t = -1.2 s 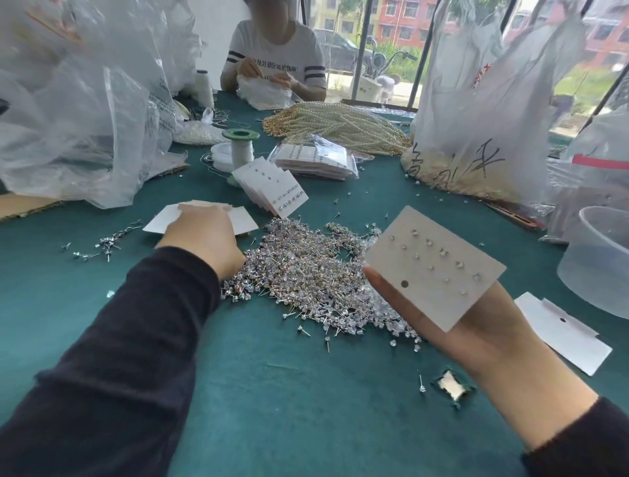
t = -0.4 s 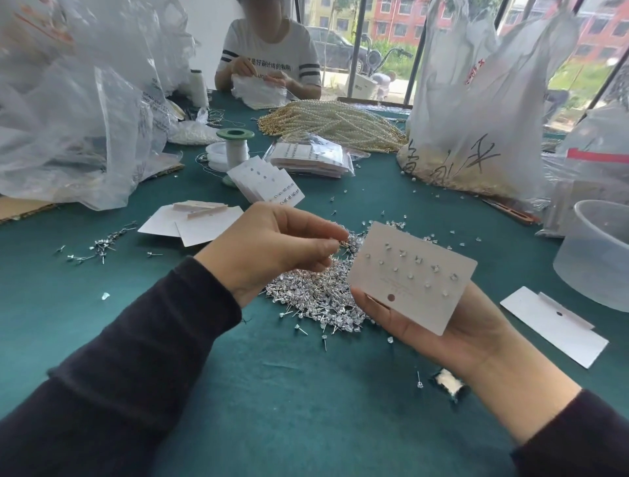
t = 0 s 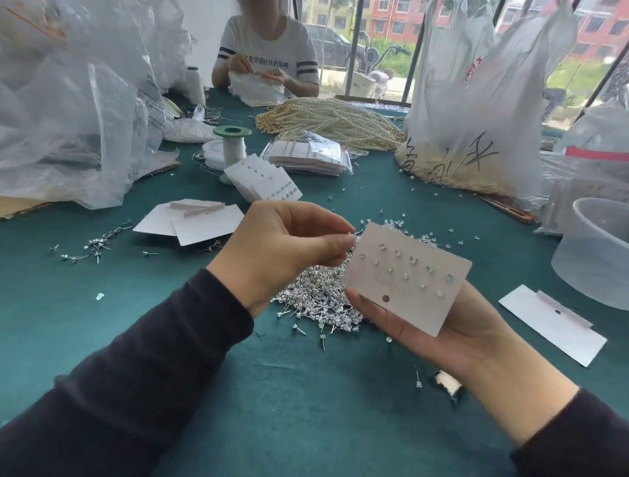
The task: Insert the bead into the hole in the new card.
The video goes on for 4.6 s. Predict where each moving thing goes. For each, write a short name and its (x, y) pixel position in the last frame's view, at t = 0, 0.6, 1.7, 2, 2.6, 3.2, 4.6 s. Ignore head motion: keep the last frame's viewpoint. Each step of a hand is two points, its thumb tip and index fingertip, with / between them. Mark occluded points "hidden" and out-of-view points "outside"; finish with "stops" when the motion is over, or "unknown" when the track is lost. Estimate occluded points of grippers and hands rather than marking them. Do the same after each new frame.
white earring card with studs: (407, 277) (401, 281) (345, 282) (345, 289) (351, 303) (362, 311) (366, 308)
tiny clear earring back: hidden hidden (395, 282) (400, 277) (407, 266) (358, 261) (361, 258)
left hand: (358, 251)/(354, 236) (357, 243)/(357, 239) (326, 246)/(327, 255) (329, 252)/(329, 262) (339, 261)/(339, 273) (357, 258)/(353, 271) (358, 250)/(354, 279)
right hand: (407, 253)/(363, 232) (392, 260)/(364, 240) (396, 281)/(390, 286) (393, 276)/(404, 278) (406, 267)/(404, 265) (361, 263)/(354, 262) (364, 263)/(360, 261)

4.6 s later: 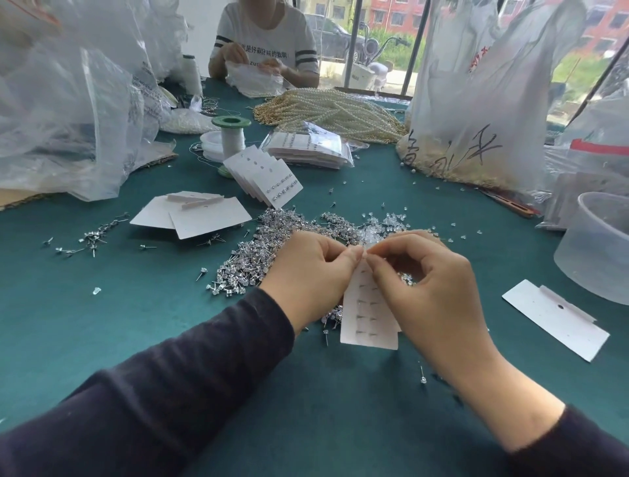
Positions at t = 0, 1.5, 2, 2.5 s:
white earring card with studs: (370, 303) (380, 284) (384, 209) (341, 200)
left hand: (362, 244)/(358, 274) (354, 233)/(365, 254) (372, 261)/(386, 296) (306, 199)/(306, 195)
right hand: (369, 257)/(364, 255) (394, 234)/(380, 233) (424, 227)/(405, 233) (404, 241)/(394, 229)

